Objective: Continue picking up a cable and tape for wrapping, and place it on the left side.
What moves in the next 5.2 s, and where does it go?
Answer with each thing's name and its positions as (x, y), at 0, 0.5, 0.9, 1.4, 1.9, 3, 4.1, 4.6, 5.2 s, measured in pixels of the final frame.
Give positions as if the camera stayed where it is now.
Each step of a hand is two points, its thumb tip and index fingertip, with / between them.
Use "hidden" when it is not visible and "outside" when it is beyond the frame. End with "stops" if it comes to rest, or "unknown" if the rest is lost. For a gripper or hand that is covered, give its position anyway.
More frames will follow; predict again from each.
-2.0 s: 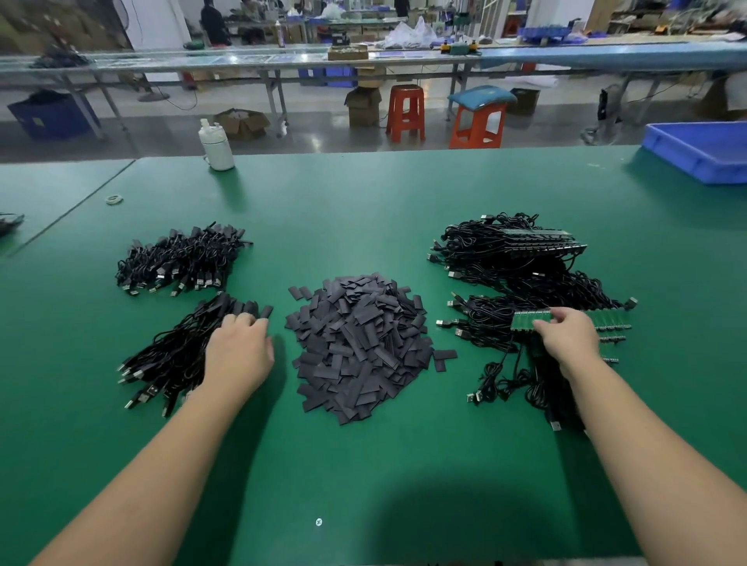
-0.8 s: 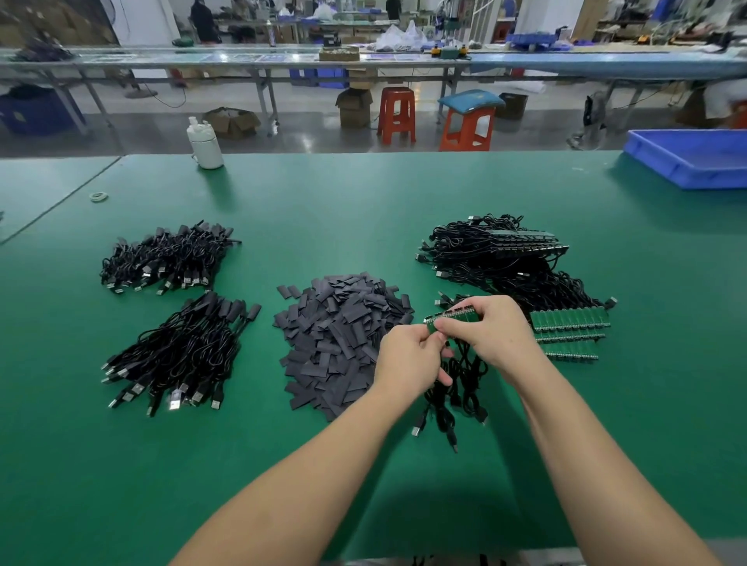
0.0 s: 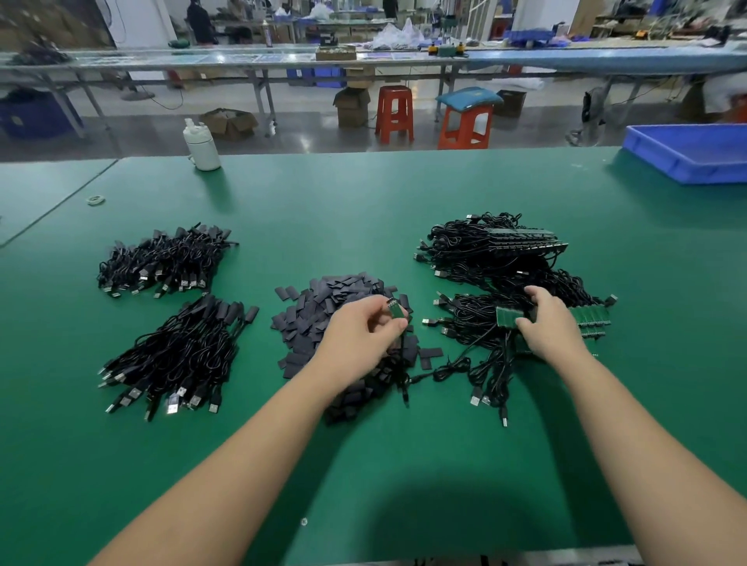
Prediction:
black USB cable with small board: (400, 338) (403, 349) (385, 364) (383, 380) (382, 393) (383, 390) (383, 392) (381, 398) (383, 400)
flat black sleeve: hidden hidden hidden (336, 379) (344, 393) (352, 387) (358, 391) (369, 399) (371, 397)
left hand: (402, 318)/(398, 324) (379, 328)/(375, 343) (350, 361)/(334, 372) (344, 370)/(343, 374) (348, 396)/(351, 372) (349, 387)/(359, 377) (359, 391)/(364, 372) (368, 400)/(367, 393) (374, 398)/(378, 381)
right hand: (519, 318)/(527, 290) (393, 342)/(384, 352) (381, 360)/(375, 367) (381, 379)/(373, 382) (380, 391)/(374, 392) (382, 389)/(374, 391) (382, 391)/(376, 393) (378, 397)/(372, 402) (383, 392)/(380, 408)

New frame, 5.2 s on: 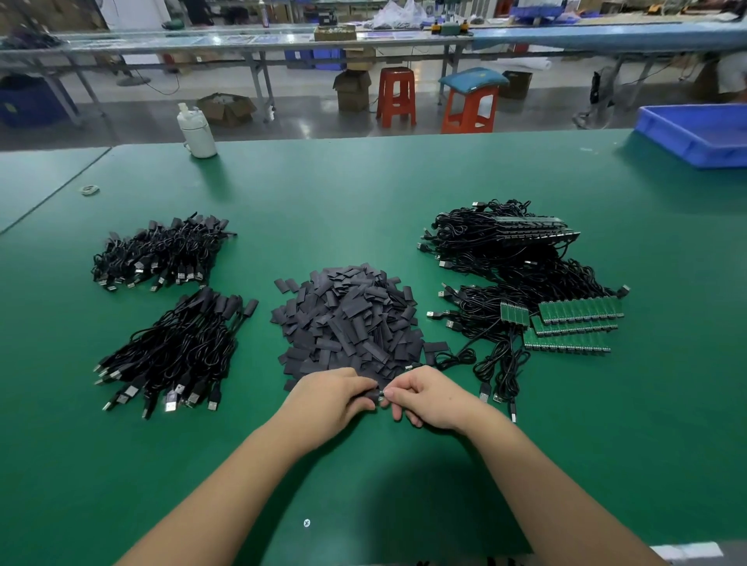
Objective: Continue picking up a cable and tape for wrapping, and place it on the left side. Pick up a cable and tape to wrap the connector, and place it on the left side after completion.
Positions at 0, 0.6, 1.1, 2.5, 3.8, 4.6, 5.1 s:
green circuit board strip with black cables: (509, 342) (509, 342) (509, 342) (509, 342) (508, 335) (434, 348) (444, 350)
black USB cable with small board: (386, 397) (388, 395) (388, 393) (403, 385) (190, 358) hidden hidden
flat black sleeve: (375, 394) (380, 394) (382, 391) (379, 348) hidden hidden hidden
left hand: (377, 396)/(382, 377) (382, 396)/(383, 387) (382, 395)/(383, 386) (378, 354)/(394, 342) (225, 337)/(221, 324) (429, 319)/(428, 320) (433, 313)/(428, 331)
right hand: (387, 389)/(384, 406) (387, 391)/(381, 401) (386, 386)/(386, 401) (391, 361)/(377, 362) (506, 338)/(532, 318) (434, 338)/(430, 326) (436, 328)/(430, 326)

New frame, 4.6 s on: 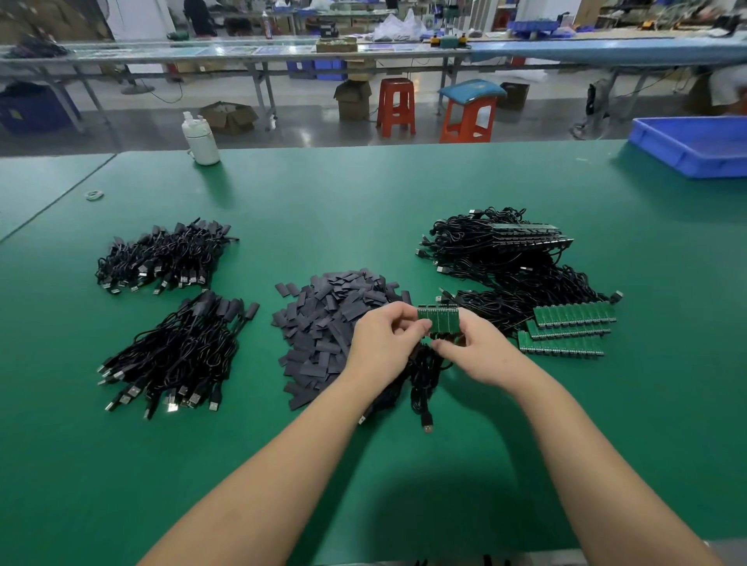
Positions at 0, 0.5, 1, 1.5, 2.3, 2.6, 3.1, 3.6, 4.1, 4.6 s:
green circuit board strip with black cables: (431, 349) (440, 351) (510, 342) stops
black USB cable with small board: hidden hidden (429, 363) (450, 358) (452, 422) (452, 423) (457, 427) (457, 431) (466, 426) (395, 368)
flat black sleeve: hidden hidden hidden hidden hidden (346, 378) (364, 379) stops
left hand: (426, 321)/(424, 322) (429, 316)/(424, 333) (426, 302)/(418, 306) (416, 307)/(414, 316) (358, 390)/(351, 377) (352, 379)/(345, 376) (364, 382)/(372, 365) (364, 384)/(373, 370) (367, 380)/(375, 361) (371, 385)/(377, 364)
right hand: (430, 340)/(427, 328) (433, 330)/(426, 328) (490, 310)/(503, 295) (434, 298)/(420, 333) (395, 370)/(388, 384) (393, 374)/(387, 388) (394, 380)/(388, 394) (396, 384)/(386, 376) (400, 371)/(390, 360) (400, 364)/(390, 356)

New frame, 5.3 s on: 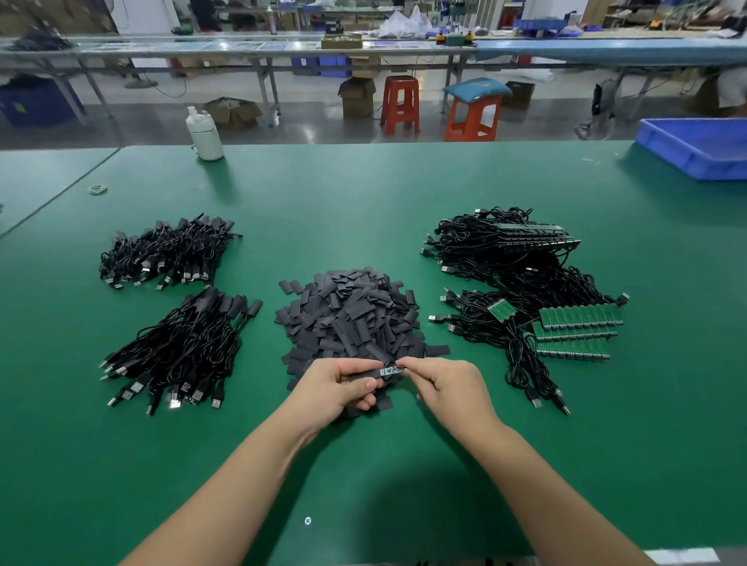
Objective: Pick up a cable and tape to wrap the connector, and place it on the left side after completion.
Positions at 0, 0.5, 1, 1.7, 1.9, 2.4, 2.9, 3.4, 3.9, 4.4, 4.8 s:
black USB cable with small board: (399, 370) (396, 374) (397, 380) (467, 429) (467, 429) (464, 429) (464, 433) (464, 432) (400, 375) (197, 346) (196, 347)
flat black sleeve: (368, 375) (370, 379) (371, 379) (389, 377) (389, 377) (388, 377) (393, 376) (391, 369) (414, 295) hidden hidden
left hand: (374, 386)/(382, 366) (373, 392)/(382, 376) (376, 386)/(388, 371) (388, 384)/(391, 373) (383, 391)/(392, 374) (378, 393)/(390, 369) (386, 387)/(392, 372) (375, 386)/(393, 345) (406, 377)/(414, 384) (218, 321)/(208, 319) (217, 326)/(211, 319)
right hand: (404, 369)/(395, 359) (400, 371)/(392, 366) (392, 382)/(379, 361) (399, 374)/(390, 389) (399, 375)/(391, 390) (401, 374)/(385, 378) (402, 375)/(385, 366) (400, 374)/(389, 379) (408, 315)/(399, 315) (505, 347)/(530, 331) (496, 356)/(514, 349)

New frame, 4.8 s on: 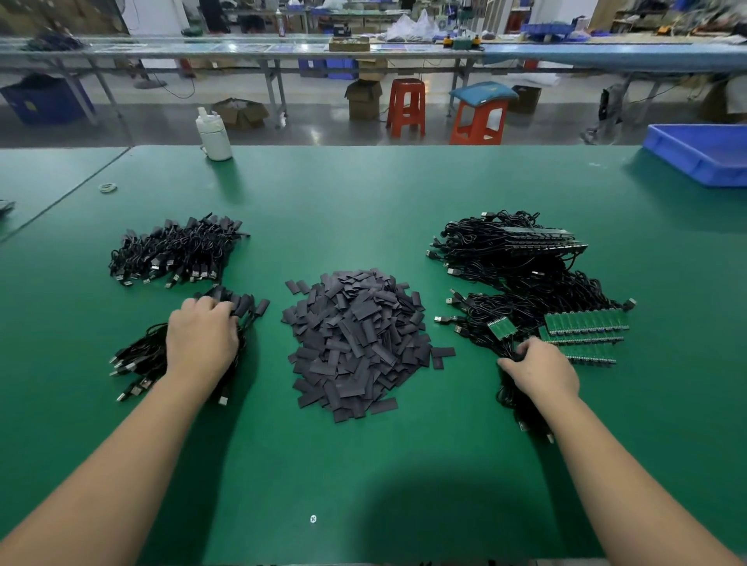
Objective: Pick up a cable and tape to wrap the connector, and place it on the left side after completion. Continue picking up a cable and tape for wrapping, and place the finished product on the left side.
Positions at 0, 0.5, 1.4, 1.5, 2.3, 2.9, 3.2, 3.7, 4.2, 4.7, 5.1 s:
green circuit board strip with black cables: (512, 351) (457, 347) (447, 366) (446, 366) (495, 316) (525, 308) (494, 328) (497, 354) stops
black USB cable with small board: hidden hidden hidden hidden (442, 365) (454, 394) (461, 388) (458, 392) (405, 374) (448, 431) (454, 433)
flat black sleeve: hidden hidden hidden hidden hidden hidden hidden hidden hidden (357, 377) (372, 392)
left hand: (225, 324)/(220, 317) (425, 336)/(422, 334) (429, 334)/(430, 345) (427, 333)/(430, 344) (424, 347)/(429, 355) (444, 361)/(443, 366) (443, 358)/(445, 358) (403, 349)/(404, 355) (353, 386)/(353, 376) (362, 376)/(368, 372) (373, 395)/(374, 374)
right hand: (502, 359)/(520, 352) (455, 349)/(463, 348) (438, 339)/(441, 326) (439, 338)/(440, 328) (513, 293)/(519, 280) (520, 272)/(521, 251) (484, 317)/(496, 285) (411, 351)/(416, 373) (402, 371)/(393, 382) (400, 385)/(391, 400) (397, 388)/(389, 404)

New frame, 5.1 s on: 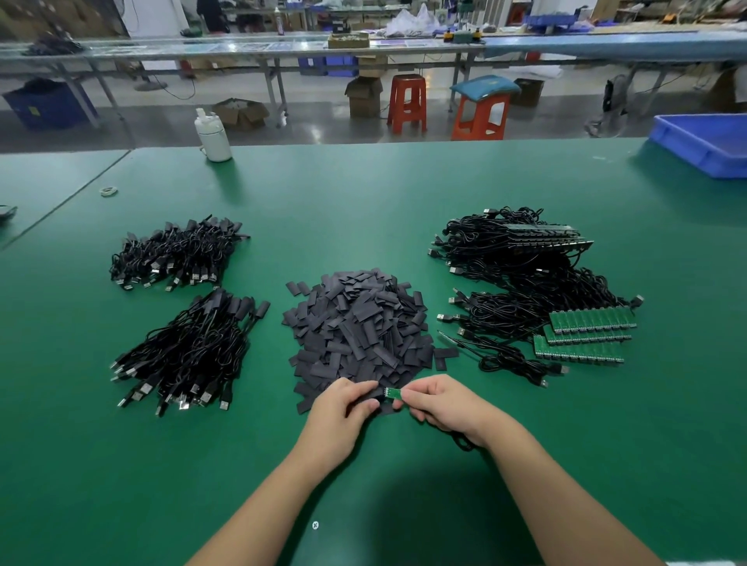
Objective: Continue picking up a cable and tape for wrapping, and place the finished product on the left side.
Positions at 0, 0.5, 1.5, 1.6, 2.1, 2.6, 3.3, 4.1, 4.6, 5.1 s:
black USB cable with small board: (458, 436) (457, 435) (441, 415) (441, 415) (443, 417) (444, 418) (443, 419) (437, 422) (437, 424) (431, 420)
flat black sleeve: (373, 394) (375, 395) (377, 396) (378, 396) (379, 398) (378, 398) (381, 401) (390, 402) (397, 403) (397, 396)
left hand: (375, 398)/(376, 376) (371, 393)/(379, 383) (369, 399)/(382, 388) (372, 399)/(384, 387) (373, 402)/(385, 389) (375, 407)/(384, 389) (381, 407)/(389, 387) (394, 406)/(401, 388) (399, 407)/(406, 392) (395, 400)/(399, 385)
right hand: (400, 391)/(391, 407) (399, 392)/(391, 406) (411, 402)/(405, 396) (411, 403)/(405, 398) (412, 405)/(405, 399) (413, 407)/(407, 400) (416, 407)/(407, 400) (404, 401)/(399, 400) (404, 399)/(402, 409) (408, 390)/(400, 406)

